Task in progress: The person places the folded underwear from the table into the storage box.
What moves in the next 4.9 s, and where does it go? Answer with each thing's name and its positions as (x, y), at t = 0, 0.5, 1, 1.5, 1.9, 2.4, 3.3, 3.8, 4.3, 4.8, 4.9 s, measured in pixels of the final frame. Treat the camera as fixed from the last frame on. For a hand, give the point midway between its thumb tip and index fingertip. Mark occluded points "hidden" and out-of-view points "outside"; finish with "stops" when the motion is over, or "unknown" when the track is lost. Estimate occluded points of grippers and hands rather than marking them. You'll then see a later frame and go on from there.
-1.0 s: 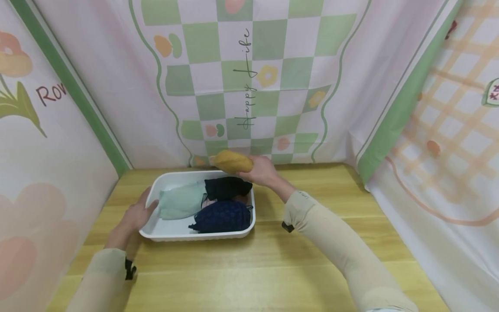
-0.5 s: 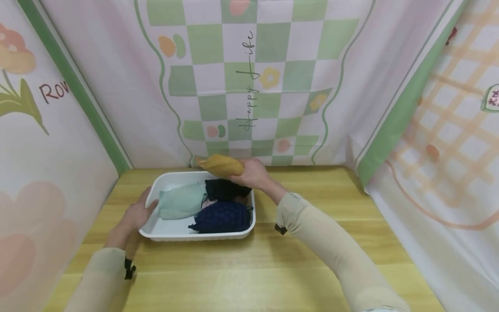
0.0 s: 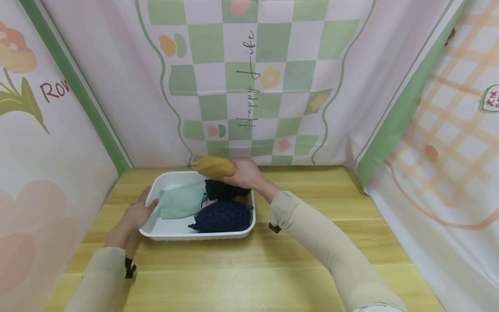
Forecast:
mustard yellow folded underwear: (214, 166) (208, 168) (204, 171) (204, 169) (199, 172) (190, 176) (181, 180) (180, 182) (181, 188) (182, 193) (182, 192)
right hand: (236, 176) (228, 176) (225, 177) (225, 176) (220, 178) (213, 181) (204, 184) (202, 185) (200, 186) (202, 180) (203, 179)

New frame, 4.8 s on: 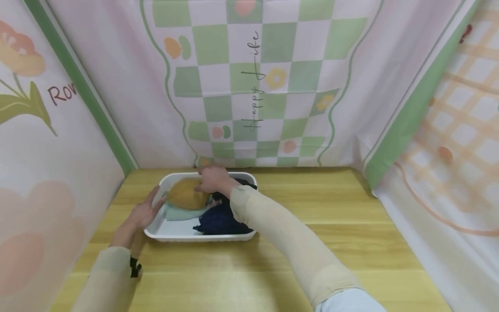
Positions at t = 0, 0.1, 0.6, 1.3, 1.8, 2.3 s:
left hand: (170, 191) (170, 191) (171, 191) (177, 187) (185, 193) (202, 206)
right hand: (207, 181) (208, 180) (214, 181) (220, 189) (230, 197) (247, 209)

